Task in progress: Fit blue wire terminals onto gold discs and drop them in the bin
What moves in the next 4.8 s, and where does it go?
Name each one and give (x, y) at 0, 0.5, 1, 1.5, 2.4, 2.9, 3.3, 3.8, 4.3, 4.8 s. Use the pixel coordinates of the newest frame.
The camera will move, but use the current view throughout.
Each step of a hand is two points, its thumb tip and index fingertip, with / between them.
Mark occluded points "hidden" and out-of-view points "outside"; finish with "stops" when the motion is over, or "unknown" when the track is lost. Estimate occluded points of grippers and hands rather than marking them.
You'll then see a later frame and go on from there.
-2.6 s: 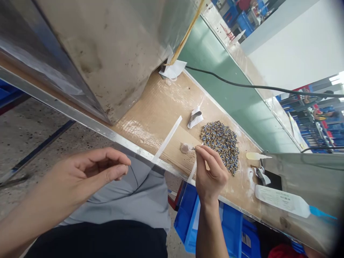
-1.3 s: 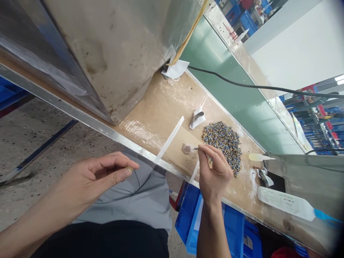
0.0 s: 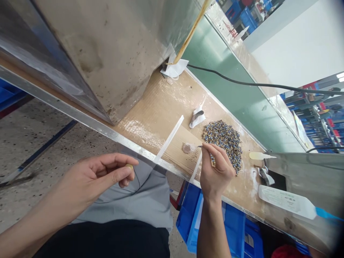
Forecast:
small gold disc: (129, 167) (154, 169) (175, 170) (179, 175) (178, 178) (176, 180) (174, 180) (181, 182) (210, 201) (240, 221)
blue and gold wire terminal: (200, 146) (211, 153) (192, 171) (184, 175) (182, 179) (180, 180) (179, 179) (185, 183) (214, 206) (244, 226)
left hand: (134, 168)/(134, 165) (158, 171)/(159, 167) (180, 174)/(181, 166) (185, 180)/(190, 166) (181, 183)/(193, 169) (178, 183)/(183, 189) (177, 182)/(179, 187) (180, 187)/(190, 177) (203, 207)/(230, 187) (230, 224)/(249, 211)
right hand: (206, 149)/(203, 145) (214, 156)/(214, 152) (197, 175)/(199, 172) (190, 179)/(190, 176) (189, 185)/(187, 182) (188, 187)/(184, 185) (186, 187)/(182, 184) (191, 189)/(190, 189) (213, 209)/(221, 214) (243, 227)/(257, 235)

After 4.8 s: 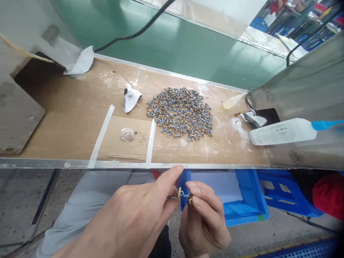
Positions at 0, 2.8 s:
left hand: (169, 201)/(185, 177) (156, 198)/(152, 197)
right hand: (194, 196)/(193, 202) (230, 168)/(232, 170)

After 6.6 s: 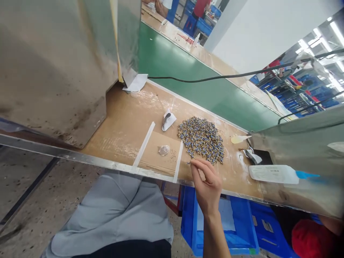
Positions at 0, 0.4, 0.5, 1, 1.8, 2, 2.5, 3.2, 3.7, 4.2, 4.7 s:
small gold disc: hidden (102, 194) (109, 196) (109, 194) (108, 193) (110, 193) (111, 193) (139, 183) (139, 179) (136, 180) (139, 178)
blue and gold wire terminal: (189, 163) (167, 150) (165, 150) (163, 149) (162, 149) (168, 147) (167, 146) (154, 177) (160, 175) (167, 171) (166, 172)
right hand: (195, 166)/(191, 162) (175, 154)/(167, 150) (174, 152)/(166, 149) (170, 150)/(163, 146) (169, 150)/(162, 148) (174, 148)/(168, 144) (174, 147)/(168, 144) (162, 179)/(156, 175) (168, 178)/(163, 174) (172, 173)/(170, 170) (172, 174)/(170, 170)

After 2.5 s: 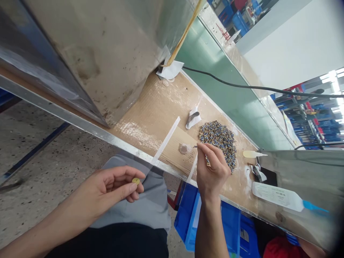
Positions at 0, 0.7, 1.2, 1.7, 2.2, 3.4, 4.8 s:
small gold disc: (136, 181) (167, 178) (168, 175) (166, 175) (169, 173) (176, 180) (176, 182)
blue and gold wire terminal: (195, 146) (188, 177) (191, 176) (195, 173) (193, 173) (182, 179) (180, 182)
left hand: (141, 180)/(144, 179) (172, 184)/(174, 174) (170, 176)/(175, 172) (169, 175)/(166, 178) (174, 175)/(174, 176) (178, 183)/(192, 172) (173, 185)/(187, 187)
right hand: (202, 149)/(198, 145) (193, 180)/(193, 178) (196, 180)/(197, 177) (200, 176)/(200, 173) (199, 177)/(199, 173) (187, 185)/(187, 182) (184, 191)/(180, 188)

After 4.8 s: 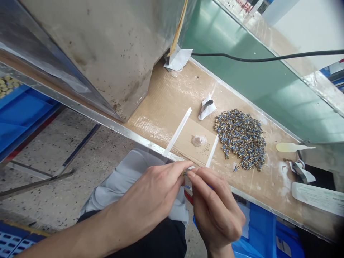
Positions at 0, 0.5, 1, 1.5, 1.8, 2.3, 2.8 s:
small gold disc: (185, 172) (183, 173) (184, 171) (186, 174) (193, 181) (218, 201) hidden
blue and gold wire terminal: (189, 172) (186, 175) (187, 173) (190, 184) (194, 191) (217, 207) hidden
left hand: (183, 175)/(198, 178) (181, 177)/(198, 173) (180, 176)/(192, 170) (180, 177)/(189, 177) (187, 181)/(189, 187) (210, 201)/(201, 199) (219, 214)/(211, 205)
right hand: (195, 182)/(189, 177) (190, 186)/(186, 181) (191, 183)/(188, 180) (199, 181)/(197, 173) (196, 184)/(194, 181) (230, 209)/(230, 202) (266, 211)/(258, 207)

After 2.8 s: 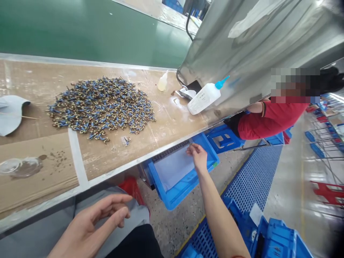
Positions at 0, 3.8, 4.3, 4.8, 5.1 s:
blue and gold wire terminal: hidden (25, 181) outside outside outside
right hand: (190, 143)/(188, 145) (32, 180)/(27, 178) outside outside outside

